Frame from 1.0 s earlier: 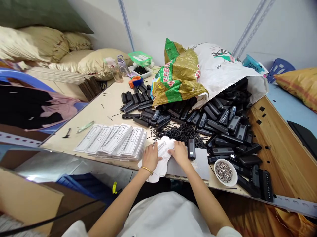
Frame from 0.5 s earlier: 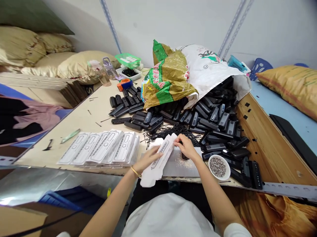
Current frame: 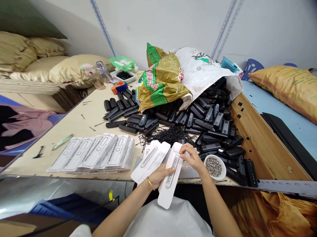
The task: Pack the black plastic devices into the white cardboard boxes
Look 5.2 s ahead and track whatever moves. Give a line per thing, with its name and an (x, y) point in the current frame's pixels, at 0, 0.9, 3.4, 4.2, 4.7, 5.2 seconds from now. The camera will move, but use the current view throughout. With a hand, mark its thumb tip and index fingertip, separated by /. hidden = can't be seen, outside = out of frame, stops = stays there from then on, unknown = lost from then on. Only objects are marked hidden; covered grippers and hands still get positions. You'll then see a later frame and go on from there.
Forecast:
black plastic device: (182, 143) (182, 143) (174, 152) hidden hidden hidden
white cardboard box: (170, 175) (174, 180) (175, 151) (171, 155) (150, 143) (99, 148)
left hand: (174, 168)/(179, 167) (181, 162)/(168, 149) (179, 157)/(171, 141) (177, 158)/(169, 144) (152, 150)/(147, 142) (107, 147)/(91, 133)

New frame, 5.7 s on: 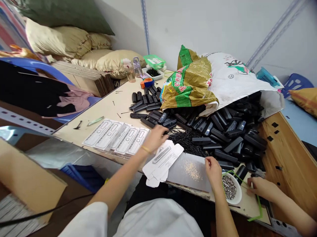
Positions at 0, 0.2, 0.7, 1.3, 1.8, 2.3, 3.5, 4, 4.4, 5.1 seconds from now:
black plastic device: hidden hidden (199, 133) (179, 149) (177, 150) (181, 152) (194, 163) stops
white cardboard box: (163, 159) (163, 159) (163, 159) (163, 159) (163, 159) (163, 159) (168, 158) (176, 179) (176, 179) (174, 182)
left hand: (168, 136)/(168, 131) (200, 142)/(203, 140) (197, 140)/(197, 133) (179, 143)/(178, 143) (177, 145)/(177, 145) (180, 148)/(178, 146) (167, 161)/(167, 150) (181, 165)/(184, 154) (183, 161)/(176, 149) (184, 161)/(175, 147)
right hand: (209, 161)/(207, 162) (222, 175)/(221, 177) (223, 177)/(223, 181) (199, 164)/(200, 163) (190, 161)/(188, 162) (192, 166)/(190, 164) (177, 152)/(179, 152) (190, 151)/(190, 151) (186, 154)/(187, 154) (183, 159)/(182, 157)

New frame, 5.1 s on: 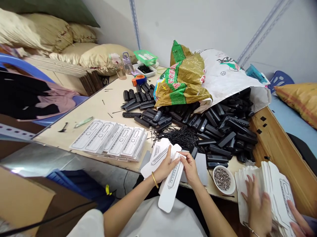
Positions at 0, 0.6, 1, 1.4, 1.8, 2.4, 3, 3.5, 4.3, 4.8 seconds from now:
black plastic device: (194, 153) (188, 160) (208, 146) (182, 155) (184, 153) (187, 155) hidden hidden hidden hidden
white cardboard box: (172, 180) (173, 150) (180, 157) (183, 154) (185, 152) (188, 153) (186, 157) (189, 158) (160, 139) (118, 137)
left hand: (181, 158)/(171, 145) (181, 161)/(177, 147) (179, 165)/(178, 152) (185, 162)/(182, 147) (188, 159)/(182, 145) (190, 161)/(185, 144) (190, 164)/(185, 147) (191, 165)/(189, 147) (161, 147)/(156, 134) (165, 133)/(165, 129)
right hand: (180, 157)/(178, 155) (188, 160)/(182, 156) (207, 145)/(215, 140) (189, 141)/(188, 142) (193, 140)/(191, 140) (196, 152)/(191, 150) (190, 155)/(187, 154) (186, 158)/(187, 154) (199, 159)/(199, 149) (219, 174)/(216, 175)

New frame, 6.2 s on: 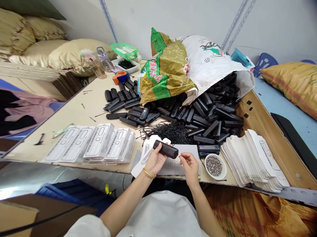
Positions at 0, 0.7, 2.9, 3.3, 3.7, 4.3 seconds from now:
black plastic device: (166, 149) (166, 151) (183, 137) stops
white cardboard box: (145, 157) (145, 157) (173, 170) (175, 173) (172, 174) (169, 175)
left hand: (162, 143)/(163, 142) (165, 146)/(163, 143) (177, 153)/(174, 147) (183, 157)/(174, 145) (183, 159)/(168, 142) (180, 159)/(169, 141)
right hand: (180, 156)/(180, 156) (181, 159)/(180, 159) (179, 152)/(177, 154) (182, 148)/(182, 152) (181, 144)/(181, 146) (182, 146)/(177, 149)

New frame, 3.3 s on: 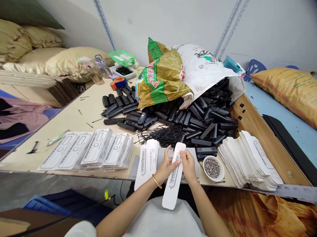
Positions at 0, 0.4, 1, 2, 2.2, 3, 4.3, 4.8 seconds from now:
black plastic device: (182, 138) (182, 138) (182, 138) (193, 135) (185, 142) (176, 150) hidden hidden
white cardboard box: (174, 176) (171, 177) (168, 179) (167, 160) (174, 158) (175, 150) (144, 140) (109, 150)
left hand: (181, 160)/(172, 148) (181, 162)/(166, 146) (178, 162)/(167, 144) (175, 160)/(170, 152) (178, 161)/(175, 150) (179, 157)/(173, 142) (153, 141)/(145, 134) (172, 139)/(173, 131)
right hand: (180, 151)/(180, 156) (179, 147)/(179, 150) (180, 149)/(175, 153) (188, 138)/(190, 131) (187, 142)/(190, 131) (185, 141)/(187, 132) (200, 156)/(195, 154) (209, 163)/(208, 165)

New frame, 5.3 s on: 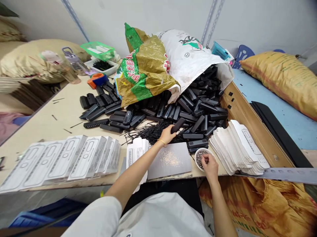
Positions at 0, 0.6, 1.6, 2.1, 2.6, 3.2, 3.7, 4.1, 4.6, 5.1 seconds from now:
black plastic device: (178, 125) (153, 149) (151, 149) (161, 143) (166, 149) stops
white cardboard box: (132, 157) (132, 157) (132, 157) (132, 157) (127, 168) (102, 185) (143, 170) (149, 181) (146, 203) (156, 165)
left hand: (178, 131)/(177, 127) (158, 145)/(157, 144) (158, 145)/(156, 143) (171, 143)/(167, 139) (144, 163)/(133, 147) (153, 156)/(164, 158) (163, 147)/(160, 138) (167, 150)/(156, 143) (165, 148)/(154, 138) (156, 140)/(154, 126)
right hand: (203, 157)/(203, 159) (179, 155)/(177, 155) (174, 159)/(173, 156) (188, 154)/(185, 155) (140, 154)/(137, 147) (161, 146)/(167, 146) (164, 149)/(164, 141) (167, 146)/(167, 144) (163, 152)/(159, 156) (171, 140)/(171, 145)

